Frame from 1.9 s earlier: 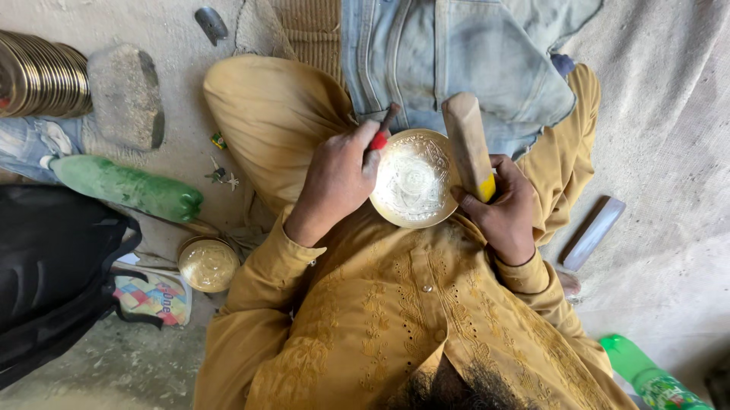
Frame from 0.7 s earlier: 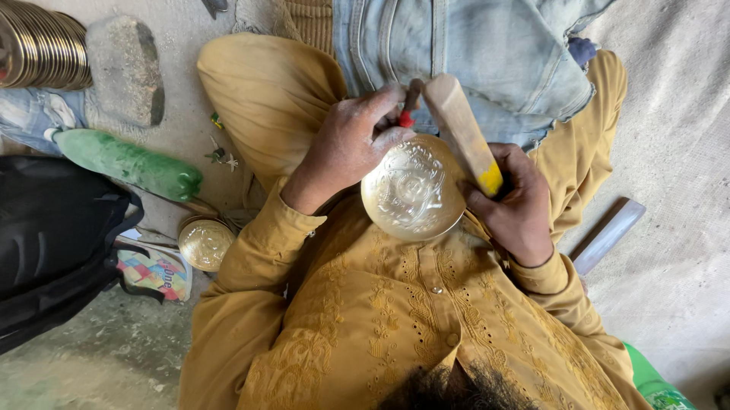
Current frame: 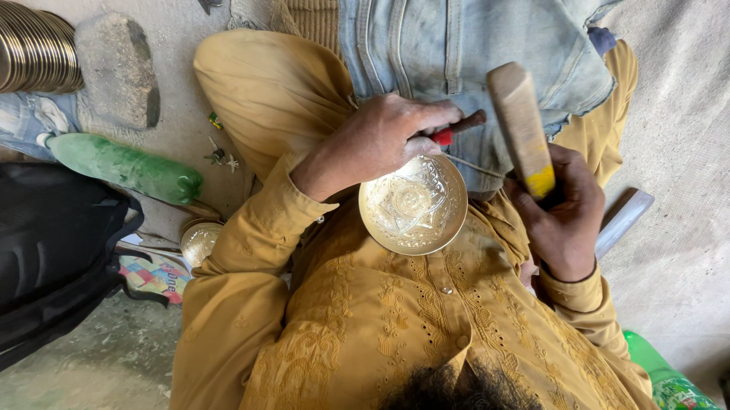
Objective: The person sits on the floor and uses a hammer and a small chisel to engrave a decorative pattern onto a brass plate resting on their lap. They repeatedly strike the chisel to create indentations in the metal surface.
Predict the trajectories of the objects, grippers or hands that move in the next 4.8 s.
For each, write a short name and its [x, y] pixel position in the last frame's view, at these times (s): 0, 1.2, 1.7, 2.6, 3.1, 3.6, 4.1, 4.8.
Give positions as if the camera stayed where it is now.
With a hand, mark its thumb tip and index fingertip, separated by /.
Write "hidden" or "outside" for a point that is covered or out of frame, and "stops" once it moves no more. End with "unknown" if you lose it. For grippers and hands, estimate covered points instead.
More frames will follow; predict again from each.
small chisel with red band: [446, 134] [446, 128] [443, 130] [428, 134] [422, 138] [418, 136] [416, 135] [443, 139]
wooden mallet stick with yellow tape: [522, 131] [599, 137] [540, 147] [562, 132] [538, 130] [524, 125] [580, 103] [506, 151]
left hand: [439, 149]/[452, 122] [445, 145]/[465, 106] [440, 146]/[456, 108] [427, 148]/[436, 120] [421, 141]/[437, 118] [409, 145]/[424, 126] [413, 152]/[417, 126] [428, 132]/[436, 117]
right hand: [507, 184]/[530, 152] [559, 173]/[586, 142] [546, 173]/[568, 140] [548, 170]/[572, 126] [545, 153]/[567, 117] [544, 144]/[558, 106] [555, 147]/[565, 106] [470, 213]/[484, 183]

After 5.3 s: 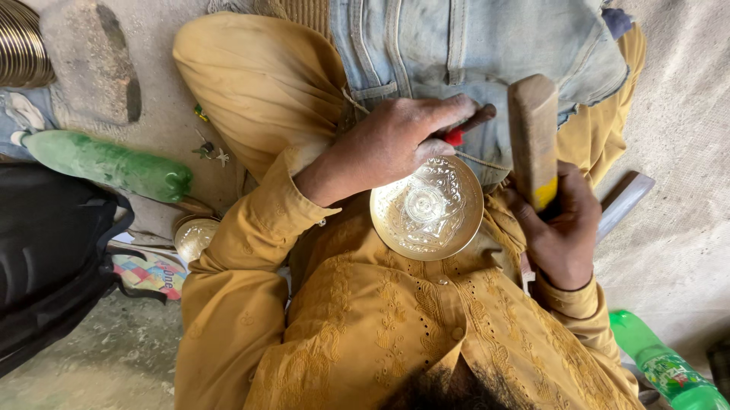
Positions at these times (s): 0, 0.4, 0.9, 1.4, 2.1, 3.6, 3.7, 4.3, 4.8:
engraved brass plate: [427, 206] [427, 206] [427, 206] [427, 206] [427, 206] [427, 206] [427, 206] [440, 183] [447, 141]
small chisel with red band: [456, 133] [461, 134] [465, 131] [461, 134] [454, 135] [408, 136] [395, 146] [418, 84] [398, 118]
wooden mallet stick with yellow tape: [534, 145] [572, 143] [570, 137] [592, 136] [596, 132] [549, 134] [506, 144] [545, 131] [580, 104]
left hand: [456, 149]/[467, 118] [457, 152]/[484, 104] [461, 153]/[483, 118] [454, 154]/[478, 109] [452, 154]/[479, 116] [416, 144]/[419, 119] [413, 151]/[406, 135] [431, 87]/[422, 82] [406, 109]/[403, 106]
right hand: [508, 195]/[528, 172] [567, 180]/[598, 140] [575, 174]/[600, 138] [572, 175]/[612, 135] [569, 170]/[600, 136] [518, 181]/[538, 152] [484, 190]/[495, 166] [484, 195]/[500, 171] [492, 161]/[506, 142]

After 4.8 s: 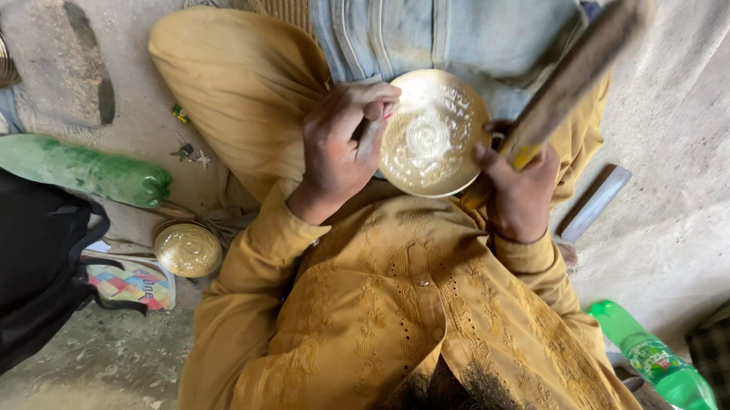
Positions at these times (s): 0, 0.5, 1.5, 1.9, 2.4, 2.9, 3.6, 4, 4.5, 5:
engraved brass plate: [431, 133] [437, 133] [441, 139] [439, 138] [452, 129] [430, 124] [416, 128] [416, 128] [422, 126] [417, 143]
small chisel with red band: [382, 112] [404, 140] [378, 134] [376, 140] [373, 132] [366, 190] [359, 120] [364, 94] [370, 103] [374, 110]
wooden mallet stick with yellow tape: [559, 97] [548, 102] [510, 137] [542, 90] [614, 90] [588, 95] [566, 112] [557, 128] [500, 119] [547, 96]
thin pale string: hidden hidden hidden hidden hidden [345, 127] [417, 142] [411, 141] [416, 137] [422, 129]
left hand: [390, 103]/[387, 100] [415, 126]/[405, 100] [396, 147]/[388, 113] [385, 144]/[393, 114] [377, 133]/[376, 127] [379, 183]/[373, 176] [386, 127]/[376, 104] [372, 96]/[385, 65] [382, 89]/[393, 61] [381, 111]/[395, 89]
right hand: [476, 155]/[489, 136] [472, 147]/[494, 127] [465, 175]/[484, 148] [475, 145]/[499, 136] [503, 125]/[531, 108] [482, 125]/[508, 122] [492, 151]/[501, 152] [486, 166]/[502, 162] [460, 166]/[484, 142] [476, 146]/[499, 135]

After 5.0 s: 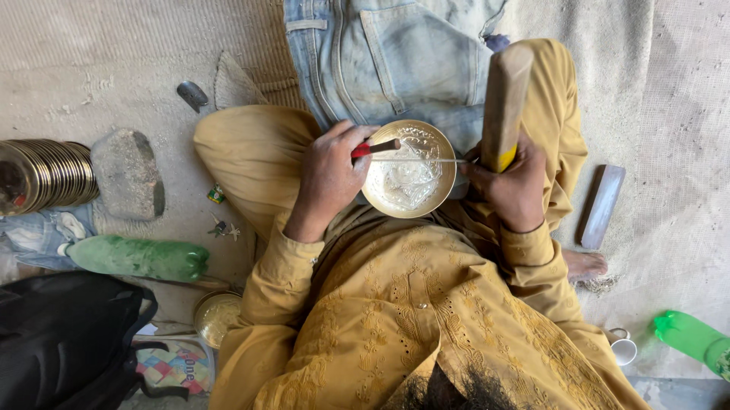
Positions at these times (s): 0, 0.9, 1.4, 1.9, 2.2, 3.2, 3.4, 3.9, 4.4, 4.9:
small chisel with red band: [365, 149] [404, 126] [362, 120] [283, 118] [287, 116] [315, 62] hidden hidden hidden hidden
wooden mallet stick with yellow tape: [504, 109] [528, 127] [553, 112] [538, 104] [572, 91] hidden hidden hidden hidden hidden
light blue jeans: [397, 71] [397, 71] [397, 71] [397, 71] [397, 71] [468, 123] [471, 147] [461, 156] [457, 137] [451, 111]
rough grey stone: [128, 174] [128, 174] [128, 174] [128, 174] [128, 174] [128, 174] [128, 174] [128, 174] [128, 174] [126, 159]
thin pale string: [411, 161] [425, 158] [408, 157] stops
left hand: [371, 148]/[378, 129] [407, 135]/[406, 122] [379, 125]/[370, 109] [299, 117]/[289, 112] [307, 104]/[295, 108] [365, 91]/[340, 72] [394, 96]/[356, 42] unknown
right hand: [461, 164]/[477, 150] [489, 177]/[506, 158] [523, 160]/[547, 134] [528, 135]/[546, 121] [560, 105]/[577, 99] [469, 161]/[477, 149] [472, 151]/[484, 138] [470, 154]/[492, 133] [461, 147]/[504, 128] [461, 116]/[490, 105]

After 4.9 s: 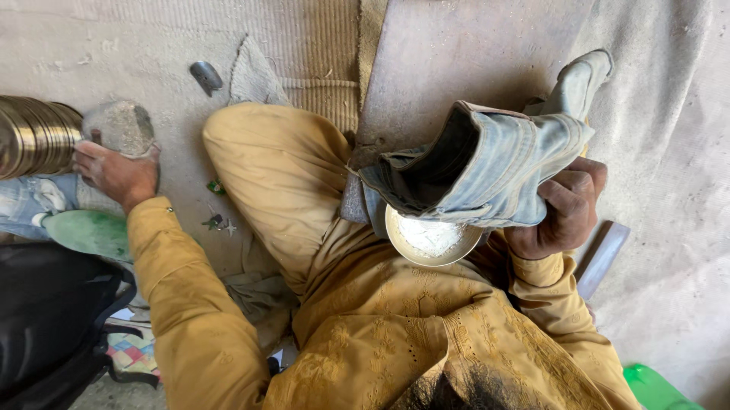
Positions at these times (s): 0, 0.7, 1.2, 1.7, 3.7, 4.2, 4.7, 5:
engraved brass plate: [433, 228] [433, 228] [433, 228] [433, 228] [433, 228] [432, 216] [443, 220] [459, 209]
small chisel with red band: hidden [176, 106] [299, 92] [420, 79] hidden [334, 214] [385, 258] [391, 241]
light blue jeans: [485, 165] [477, 199] [471, 208] [480, 205] [470, 109] [470, 109] [470, 109] [473, 115]
rough grey stone: [121, 134] [209, 90] [410, 73] [430, 70] hidden hidden hidden hidden
left hand: [165, 133]/[52, 126] [219, 123]/[188, 108] [385, 57]/[414, 105] [429, 143]/[406, 64] [396, 202]/[353, 189] [391, 235]/[404, 221] [403, 230]/[405, 217] [413, 214]/[412, 198]
right hand: [501, 184]/[535, 181] [492, 218]/[523, 219] [482, 233]/[514, 227] [483, 238]/[515, 231] unknown

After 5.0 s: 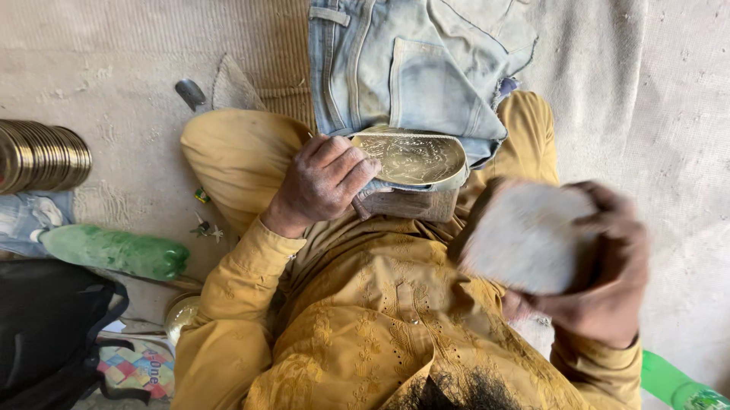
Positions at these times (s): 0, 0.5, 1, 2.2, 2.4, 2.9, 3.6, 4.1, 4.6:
engraved brass plate: [408, 158] [421, 148] [421, 145] [422, 144] [423, 145] [420, 130] [422, 126] [424, 122] [419, 115]
small chisel with red band: [357, 205] [364, 204] [376, 214] hidden hidden hidden [355, 107] [405, 213] [386, 172]
light blue jeans: [413, 74] [425, 62] [419, 45] [405, 43] [421, 26] stops
square reddish-grey brick: [527, 237] [402, 216] [413, 207] [401, 214] [401, 214] [401, 214] [401, 214] [429, 203] [428, 188]
thin pale string: [405, 134] [405, 134] [405, 134] [405, 134] [398, 103] [407, 87] [411, 103] [407, 93] [404, 86]
left hand: [375, 177]/[373, 163] [395, 186]/[384, 158] [393, 184]/[390, 161] [406, 210]/[402, 173] [398, 200]/[401, 169] [388, 183]/[390, 126] [384, 107]/[374, 96] [434, 231]/[419, 179] [424, 208]/[404, 184]
right hand: [527, 293]/[589, 220] [401, 241]/[431, 200] [419, 252]/[424, 197] [430, 60]/outside [456, 94]/[472, 80] [453, 88]/[459, 102] [451, 104]/[458, 93] [457, 87]/[453, 86] [456, 80]/[452, 78]

